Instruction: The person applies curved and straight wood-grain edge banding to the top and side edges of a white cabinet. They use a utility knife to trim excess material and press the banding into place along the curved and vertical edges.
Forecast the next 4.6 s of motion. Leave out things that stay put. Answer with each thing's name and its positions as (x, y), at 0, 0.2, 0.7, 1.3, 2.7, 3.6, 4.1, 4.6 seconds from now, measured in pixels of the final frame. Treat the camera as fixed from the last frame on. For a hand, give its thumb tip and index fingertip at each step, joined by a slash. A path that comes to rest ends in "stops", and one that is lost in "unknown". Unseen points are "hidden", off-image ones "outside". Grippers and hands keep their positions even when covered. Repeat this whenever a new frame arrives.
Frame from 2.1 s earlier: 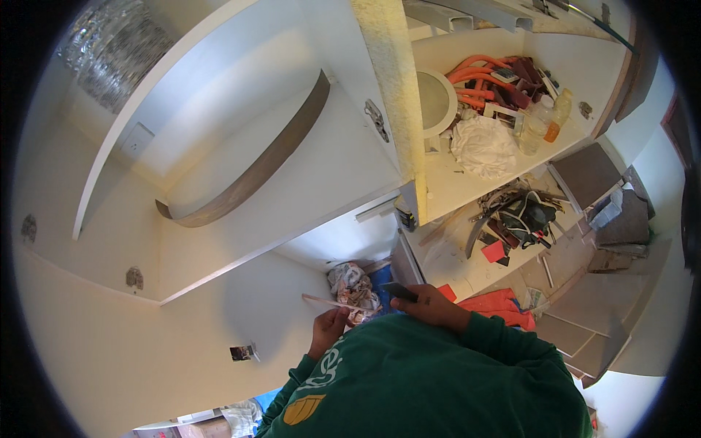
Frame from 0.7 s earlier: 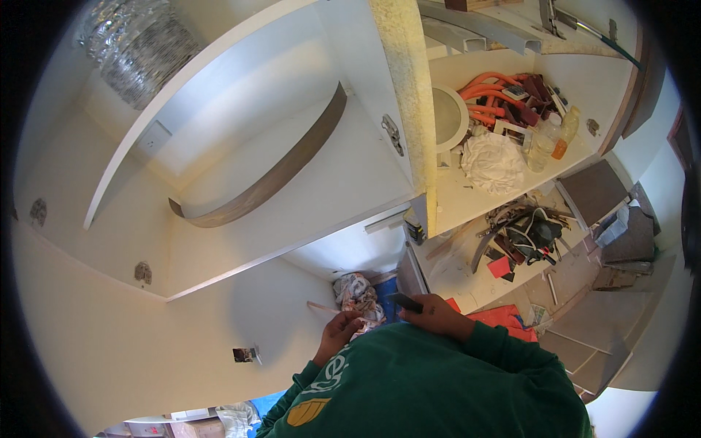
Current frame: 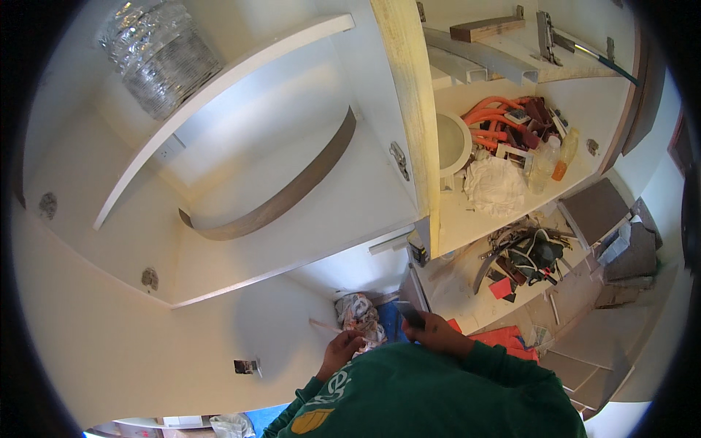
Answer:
flat dark metal scraper blade: (413, 316) (412, 319) (412, 316) (409, 313) (387, 175) hidden hidden hidden
left hand: (360, 338)/(363, 335) (359, 337)/(362, 337) (360, 336)/(360, 335) (352, 329)/(363, 333) (291, 309)/(293, 307) unknown
right hand: (406, 334)/(405, 329) (404, 336)/(405, 332) (403, 330)/(402, 326) (403, 330)/(404, 318) (384, 204)/(386, 192) unknown

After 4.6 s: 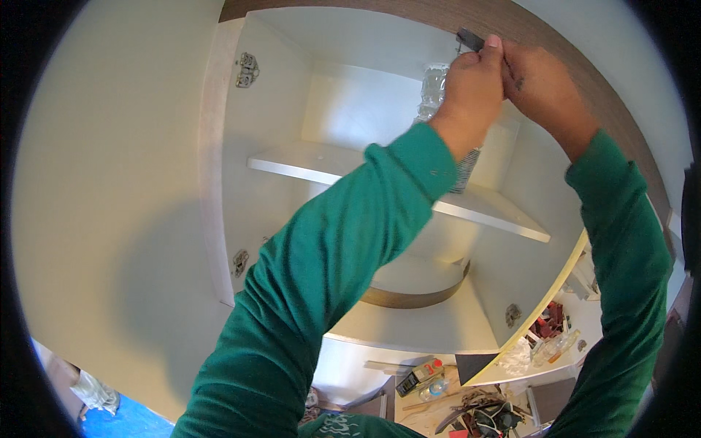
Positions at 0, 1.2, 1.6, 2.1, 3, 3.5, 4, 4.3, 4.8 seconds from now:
flat dark metal scraper blade: (476, 44) (377, 23) (455, 63) (488, 53) (494, 54) (476, 48) (484, 51) (473, 44) (475, 46)
left hand: (493, 39)/(510, 68) (390, 16)/(424, 30) (473, 65)/(484, 94) (506, 51)/(510, 79) (509, 50)/(521, 79) (495, 43)/(509, 70) (501, 47)/(513, 73) (495, 42)/(510, 67) (483, 37)/(499, 62)
right hand: (498, 66)/(501, 64) (409, 49)/(418, 50) (483, 95)/(480, 86) (509, 77)/(509, 73) (515, 77)/(515, 77) (503, 72)/(501, 69) (506, 74)/(502, 71) (498, 67)/(494, 64) (495, 66)/(489, 61)

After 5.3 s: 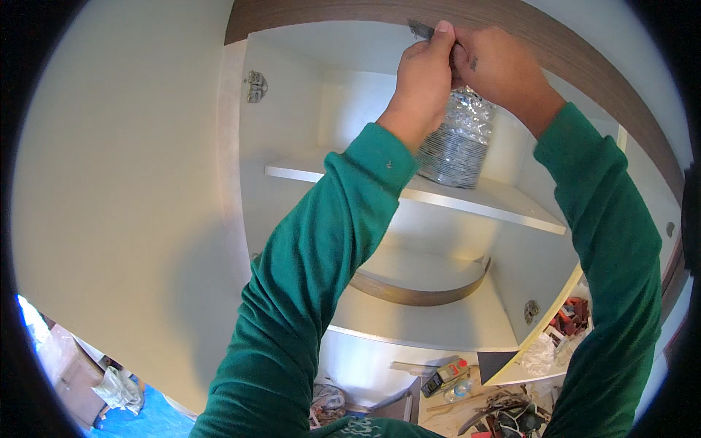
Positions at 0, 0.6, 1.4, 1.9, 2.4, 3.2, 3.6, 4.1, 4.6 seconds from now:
flat dark metal scraper blade: (426, 33) (455, 36) (456, 43) (472, 44) (484, 49) (444, 38) (444, 38) (444, 38) (459, 42)
left hand: (444, 24)/(472, 44) (473, 32)/(492, 55) (484, 40)/(489, 67) (493, 42)/(504, 70) (499, 44)/(503, 72) (474, 35)/(490, 62) (466, 34)/(482, 57) (467, 35)/(483, 59) (474, 38)/(488, 60)
right hand: (463, 53)/(462, 48) (486, 57)/(482, 52) (487, 64)/(488, 61) (499, 68)/(499, 64) (502, 72)/(501, 68) (480, 63)/(480, 57) (473, 59)/(473, 56) (474, 61)/(474, 59) (481, 65)/(479, 59)

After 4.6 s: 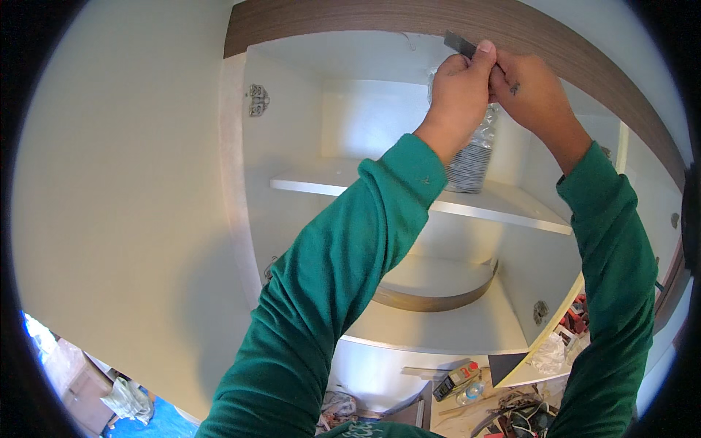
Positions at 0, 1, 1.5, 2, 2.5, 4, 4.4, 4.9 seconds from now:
flat dark metal scraper blade: (464, 47) (426, 39) (416, 38) (420, 37) (451, 81) (612, 214) (623, 226) (580, 166)
left hand: (479, 42)/(495, 64) (444, 31)/(465, 51) (437, 29)/(465, 45) (429, 29)/(454, 43) (430, 65)/(448, 88) (491, 92)/(487, 68) (369, 31)/(363, 16) (347, 35)/(341, 30)
right hand: (488, 69)/(486, 64) (459, 58)/(461, 60) (455, 57)/(458, 58) (442, 58)/(447, 58) (463, 94)/(479, 100) (613, 228)/(618, 246) (626, 238)/(628, 254) (582, 182)/(586, 189)

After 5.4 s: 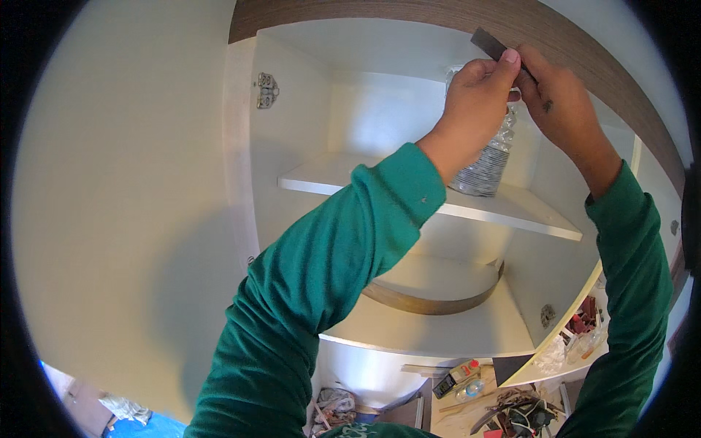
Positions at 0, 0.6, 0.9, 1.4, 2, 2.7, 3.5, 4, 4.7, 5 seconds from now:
flat dark metal scraper blade: (494, 48) (500, 51) (522, 60) (504, 51) (509, 52) (500, 49) (467, 39) (463, 38) (441, 33) (416, 29)
left hand: (510, 54)/(516, 77) (523, 52)/(523, 78) (537, 59)/(535, 85) (528, 52)/(529, 79) (524, 50)/(527, 80) (513, 50)/(521, 77) (486, 39)/(493, 72) (482, 37)/(493, 67) (459, 31)/(477, 55) (435, 25)/(457, 47)
right hand: (519, 73)/(514, 62) (522, 76)/(524, 69) (537, 77)/(539, 76) (528, 72)/(530, 67) (527, 70)/(528, 69) (517, 68)/(518, 66) (485, 60)/(490, 58) (488, 59)/(488, 55) (466, 54)/(467, 51) (446, 50)/(446, 45)

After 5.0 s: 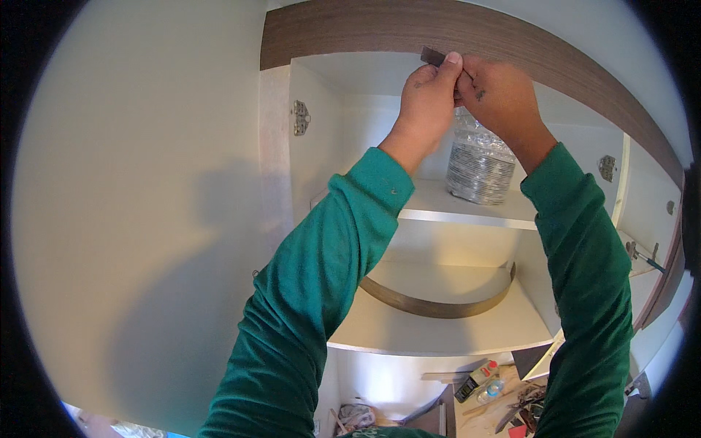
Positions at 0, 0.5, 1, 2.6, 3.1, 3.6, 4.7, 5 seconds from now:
flat dark metal scraper blade: (436, 58) (375, 54) (492, 232) outside hidden hidden hidden hidden
left hand: (454, 55)/(471, 74) (388, 50)/(413, 59) (403, 138)/(399, 124) unknown
right hand: (462, 77)/(460, 72) (408, 70)/(413, 71) (497, 242)/(505, 266) outside outside outside (501, 432)/(503, 423) (498, 437)/(500, 427)

